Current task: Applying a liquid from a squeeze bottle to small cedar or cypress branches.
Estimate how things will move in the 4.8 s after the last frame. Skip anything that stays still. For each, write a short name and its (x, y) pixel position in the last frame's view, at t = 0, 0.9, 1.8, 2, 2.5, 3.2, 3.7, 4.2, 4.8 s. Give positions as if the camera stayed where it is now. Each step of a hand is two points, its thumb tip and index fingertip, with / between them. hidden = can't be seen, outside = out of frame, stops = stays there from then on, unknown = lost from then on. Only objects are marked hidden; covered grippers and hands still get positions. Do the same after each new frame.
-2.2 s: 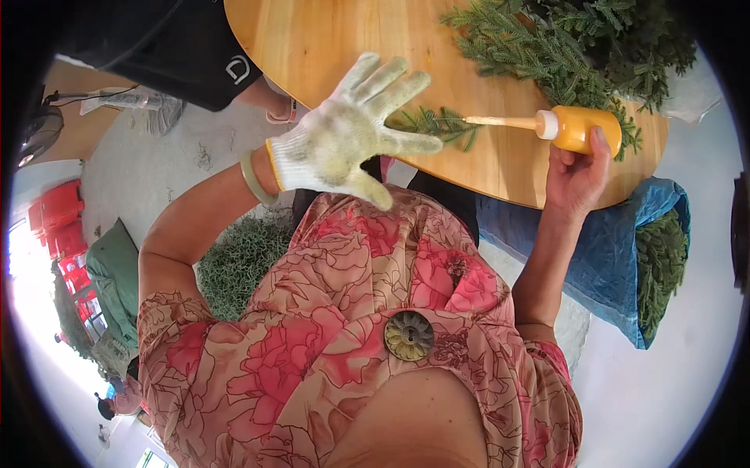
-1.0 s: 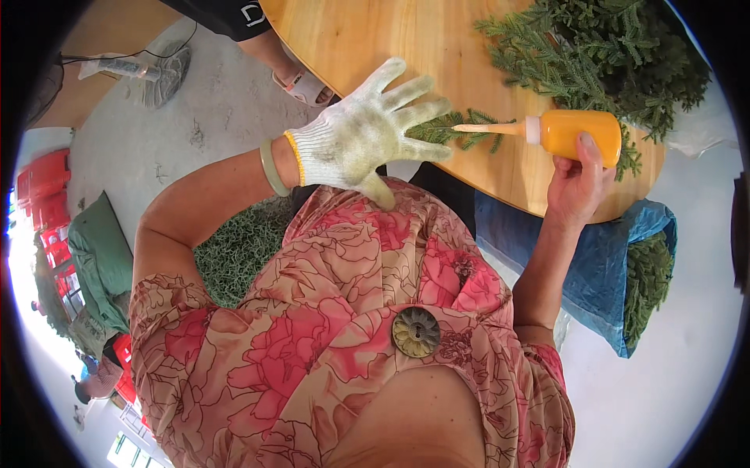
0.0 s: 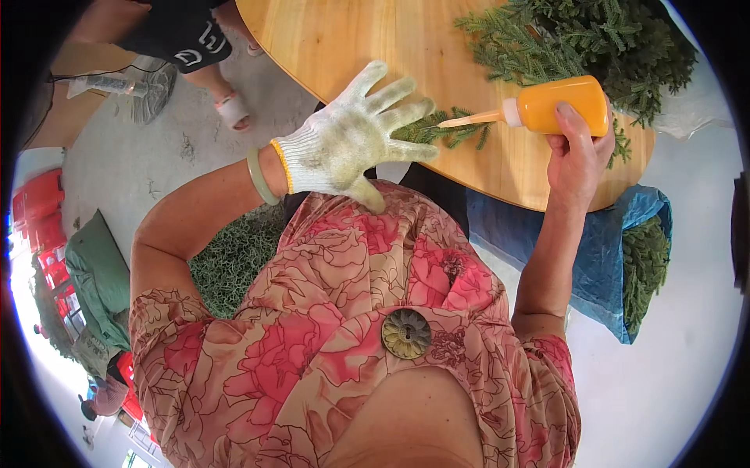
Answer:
orange squeeze bottle: (558, 106) (590, 109) (618, 120) (616, 117) (663, 183) (653, 194) (643, 188) (637, 168) (635, 157)
small evergreen sprig: (439, 128) (439, 128) (439, 128) (439, 128) (388, 45) outside outside outside hidden
small evergreen sprig: hidden hidden hidden hidden hidden (511, 22) (482, 15) (463, 48) (436, 111)
left hand: (388, 223)/(431, 151) (399, 220)/(432, 162) (392, 225)/(428, 160) (390, 224)/(430, 157) (386, 133)/(391, 62) (475, 29)/(478, 4) (415, 34)/(412, 22) (395, 55)/(397, 41) (349, 88)/(354, 50)
right hand: (562, 103)/(577, 83) (593, 107)/(607, 84) (621, 116)/(632, 97) (621, 113)/(633, 96) (673, 189)/(669, 166) (667, 207)/(662, 192) (656, 198)/(651, 181) (653, 177)/(647, 157) (654, 171)/(644, 145)

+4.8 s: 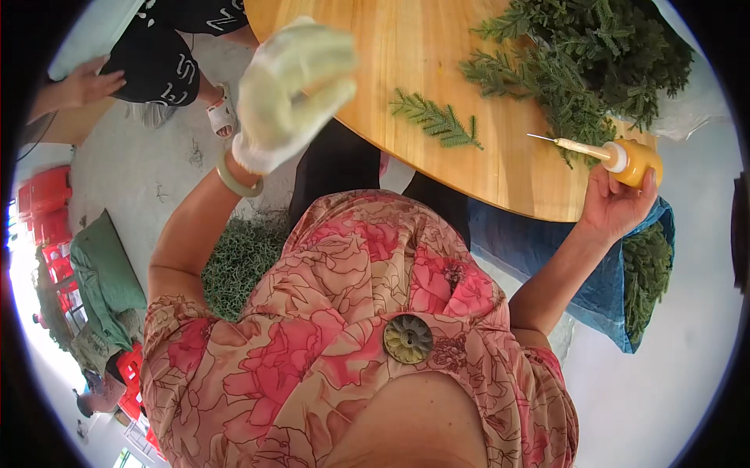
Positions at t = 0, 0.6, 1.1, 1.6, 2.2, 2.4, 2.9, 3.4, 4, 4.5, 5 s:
orange squeeze bottle: (633, 161) (595, 148) (562, 129) (546, 120) (545, 121) (556, 129) (572, 147) (586, 165) (602, 183) (624, 199) (623, 199)
small evergreen sprig: (436, 119) (436, 119) (436, 119) (436, 119) (436, 119) (436, 119) (436, 119) (436, 119) (436, 119) (436, 119) outside
left hand: (360, 99)/(365, 63) (375, 185)/(428, 123) (378, 189)/(427, 130) unknown
right hand: (652, 174)/(642, 150) (618, 152)/(601, 126) (565, 125)/(585, 117) (543, 113)/(576, 102) (540, 115)/(572, 102) (550, 122)/(580, 111) (572, 141)/(599, 132) (586, 159)/(612, 152) (603, 181)/(625, 174) (632, 202)/(634, 194) (635, 208)/(628, 195)

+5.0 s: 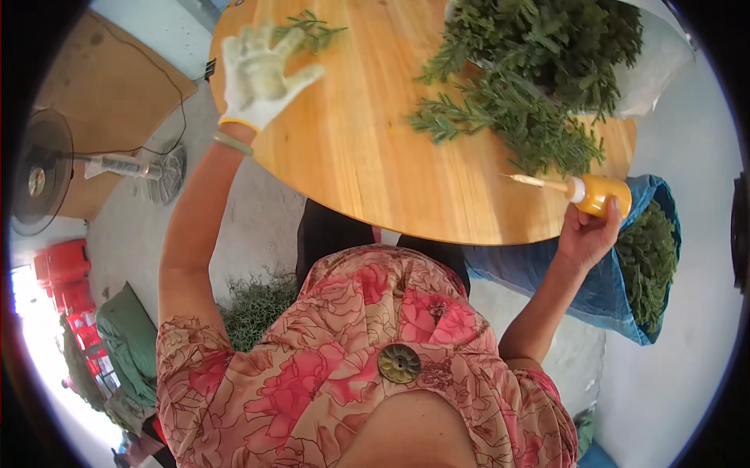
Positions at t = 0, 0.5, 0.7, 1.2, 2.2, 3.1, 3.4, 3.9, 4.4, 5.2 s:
orange squeeze bottle: (601, 195) (606, 202) (605, 208) (606, 199) (530, 161) (502, 160) (491, 161) (498, 165) (520, 172) (549, 166)
small evergreen sprig: (444, 62) (440, 52) (416, 55) (400, 176) stops
left hand: (314, 72)/(297, 33) (431, 72)/(412, 57) (395, 70)/(383, 63) (365, 188)/(366, 145) (369, 252)/(392, 185) stops
right hand: (615, 200)/(606, 189) (621, 207)/(614, 195) (619, 214)/(611, 203) (624, 207)/(614, 189) (537, 160)/(538, 152) (490, 161)/(526, 130) (478, 164)/(521, 128) (484, 166)/(530, 131) (513, 173)/(549, 139) (541, 168)/(578, 136)

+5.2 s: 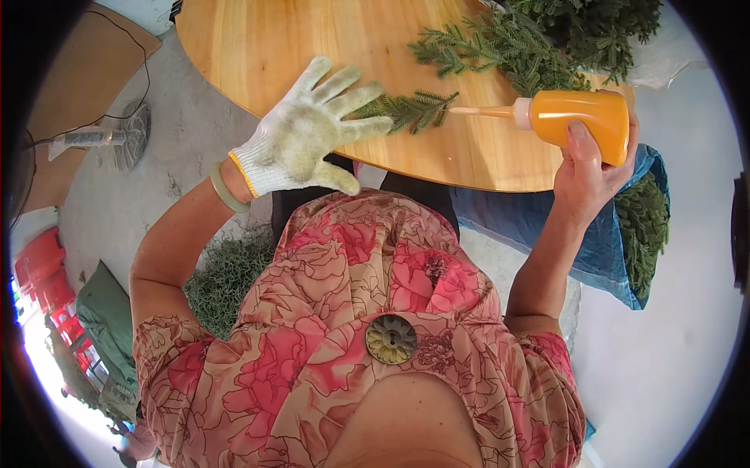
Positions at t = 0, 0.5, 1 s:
orange squeeze bottle: (574, 119) (596, 124) (600, 128)
right hand: (570, 119)/(604, 96) (594, 121)/(620, 101) (605, 128)/(633, 98)

